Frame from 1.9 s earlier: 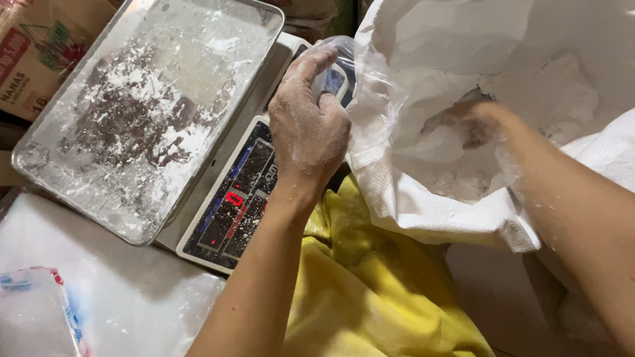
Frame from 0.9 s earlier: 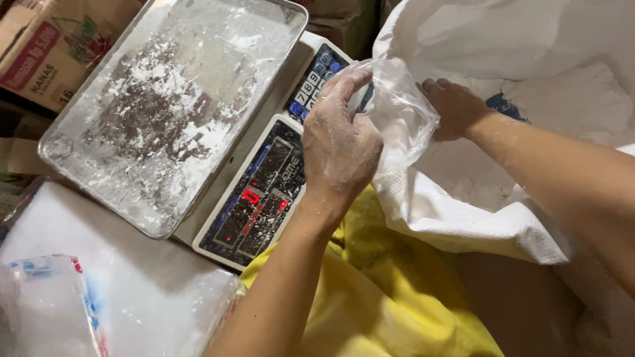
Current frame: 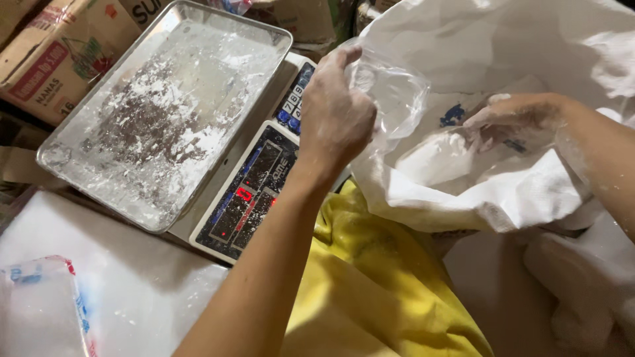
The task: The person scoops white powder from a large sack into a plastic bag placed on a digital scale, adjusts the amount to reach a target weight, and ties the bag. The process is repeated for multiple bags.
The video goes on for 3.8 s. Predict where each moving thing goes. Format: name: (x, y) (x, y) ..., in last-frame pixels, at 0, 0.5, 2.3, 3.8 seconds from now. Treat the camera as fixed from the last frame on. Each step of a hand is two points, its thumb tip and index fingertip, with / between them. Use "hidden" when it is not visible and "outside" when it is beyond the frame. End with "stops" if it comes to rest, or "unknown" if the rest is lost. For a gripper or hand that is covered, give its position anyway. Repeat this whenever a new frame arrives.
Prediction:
clear plastic bag: (392, 101) (412, 132) (467, 144) (404, 133)
white plastic scoop: (439, 157) (478, 91) (552, 60) hidden
left hand: (352, 95)/(353, 52) (396, 89)/(394, 102) (507, 74)/(528, 69) (383, 117)/(387, 77)
right hand: (465, 128)/(467, 142) (534, 70)/(537, 71) (520, 53)/outside (433, 158)/(425, 128)

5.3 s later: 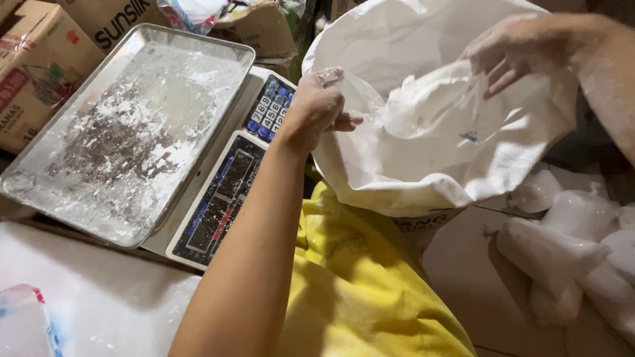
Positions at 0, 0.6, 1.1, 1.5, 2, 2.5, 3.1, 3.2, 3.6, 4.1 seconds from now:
clear plastic bag: (359, 124) (378, 123) (384, 118) (384, 120) (371, 126) (365, 115) (358, 118) (358, 118) (360, 121) (352, 127)
white plastic scoop: (432, 101) (434, 48) (419, 43) (418, 28) (438, 59) (417, 122) (423, 160) (419, 159) (428, 121) (397, 59)
left hand: (332, 106)/(341, 71) (383, 63)/(391, 51) (389, 51)/(405, 21) (387, 59)/(394, 22) (357, 79)/(356, 43) (339, 85)/(338, 47) (329, 98)/(332, 56) (329, 98)/(331, 56) (335, 99)/(337, 61) (338, 98)/(341, 66)
right hand: (472, 66)/(466, 69) (430, 16)/outside (396, 19)/(419, 3) (415, 32)/(438, 0) (411, 82)/(435, 32) (407, 136)/(422, 92) (424, 163)/(422, 131) (424, 159)/(423, 132) (456, 97)/(448, 95) (433, 15)/(437, 11)

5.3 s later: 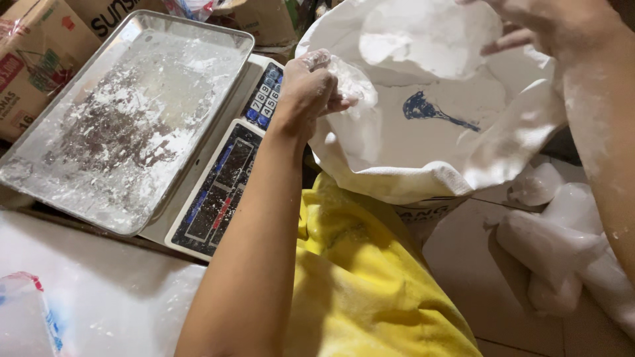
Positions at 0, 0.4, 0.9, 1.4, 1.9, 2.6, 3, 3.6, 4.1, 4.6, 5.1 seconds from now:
clear plastic bag: (355, 114) (354, 110) (363, 119) (379, 127) (394, 98) outside outside (24, 49) (40, 54) (63, 44) (54, 46)
white plastic scoop: (422, 38) (414, 125) hidden hidden hidden hidden hidden hidden hidden hidden hidden
left hand: (328, 89)/(338, 65) (327, 92)/(337, 69) (347, 95)/(349, 65) (360, 110)/(357, 111) (337, 29)/(333, 36) outside outside outside outside outside/(36, 62) (12, 100)/(85, 88)
right hand: (495, 12)/outside (405, 144)/(413, 105) (392, 97)/(383, 106) (410, 93)/(415, 91) (452, 10)/outside outside outside outside (123, 27)/(134, 55) (96, 131)/(95, 35) (97, 139)/(88, 61)

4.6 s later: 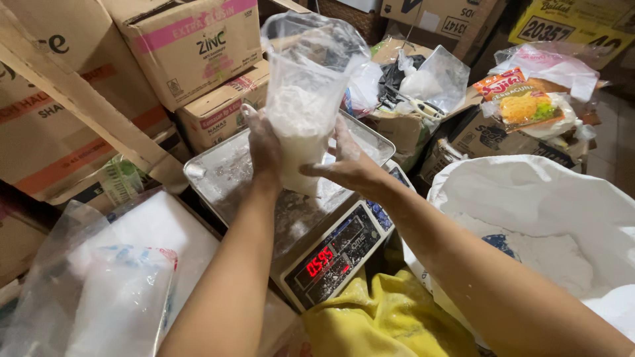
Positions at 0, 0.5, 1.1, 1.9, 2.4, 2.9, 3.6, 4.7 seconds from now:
blue plastic spoon: (499, 245) (499, 245) (499, 245) (499, 245) (512, 256) (505, 245) (510, 230) (468, 149)
left hand: (250, 109)/(263, 104) (246, 123)/(277, 128) (249, 134)/(253, 130) (310, 175)/(281, 180) (394, 194)/(376, 184) (520, 236)/(523, 221) (492, 230)/(492, 218) (410, 187)/(402, 164)
right hand: (303, 171)/(328, 112) (294, 174)/(312, 123) (314, 181)/(346, 121) (446, 190)/(448, 174) (532, 273)/(528, 269) (520, 269)/(519, 269) (535, 252)/(535, 255) (546, 171)/(538, 171)

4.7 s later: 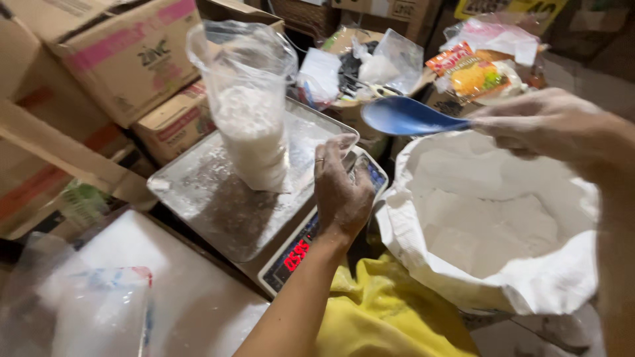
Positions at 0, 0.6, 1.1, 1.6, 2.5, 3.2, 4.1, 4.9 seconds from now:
clear plastic bag: (248, 109) (248, 109) (249, 89) (250, 89) (251, 104) stops
blue plastic spoon: (412, 118) (302, 8) (259, 91) (281, 72) (294, 66) (313, 63) (474, 121) (515, 197)
left hand: (360, 162)/(351, 142) (235, 151)/(196, 137) (265, 132)/(198, 98) (266, 141)/(203, 102) (221, 133)/(190, 108) (287, 135)/(317, 114) (371, 118)/(397, 102) (428, 149)/(442, 150)
right hand: (484, 129)/(480, 130) (374, 20)/(375, 16) (286, 79)/(286, 79) (308, 60)/(312, 57) (326, 50)/(330, 54) (355, 53)/(357, 65) (528, 124)/(518, 138) (554, 216)/(551, 199)

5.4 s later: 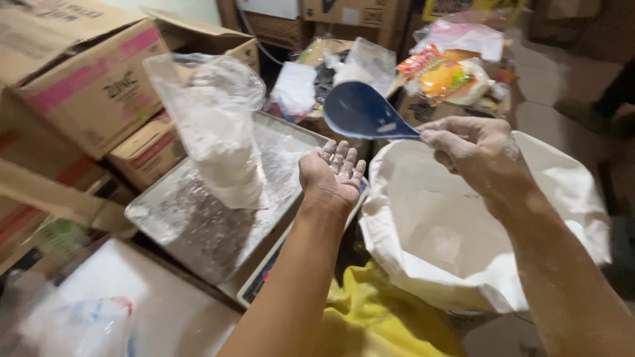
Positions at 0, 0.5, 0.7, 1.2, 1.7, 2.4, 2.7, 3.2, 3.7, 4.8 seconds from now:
blue plastic spoon: (369, 115) (210, 99) (201, 117) (222, 119) (243, 97) (247, 92) (267, 90) (375, 118) (463, 184) (382, 170)
left hand: (315, 152)/(334, 141) (232, 162)/(252, 150) (223, 178)/(223, 171) (229, 180)/(190, 164) (275, 175)/(278, 170) (266, 159)/(281, 138) (248, 133)/(268, 107) (318, 141)/(343, 124) (377, 162)/(398, 159) (344, 171)/(356, 166)
right hand: (428, 135)/(420, 136) (257, 96)/(258, 85) (233, 107)/(230, 101) (250, 109)/(255, 107) (281, 83)/(284, 87) (286, 80)/(294, 91) (312, 79)/(315, 92) (426, 117)/(421, 129) (499, 191)/(493, 196) (429, 188)/(421, 187)

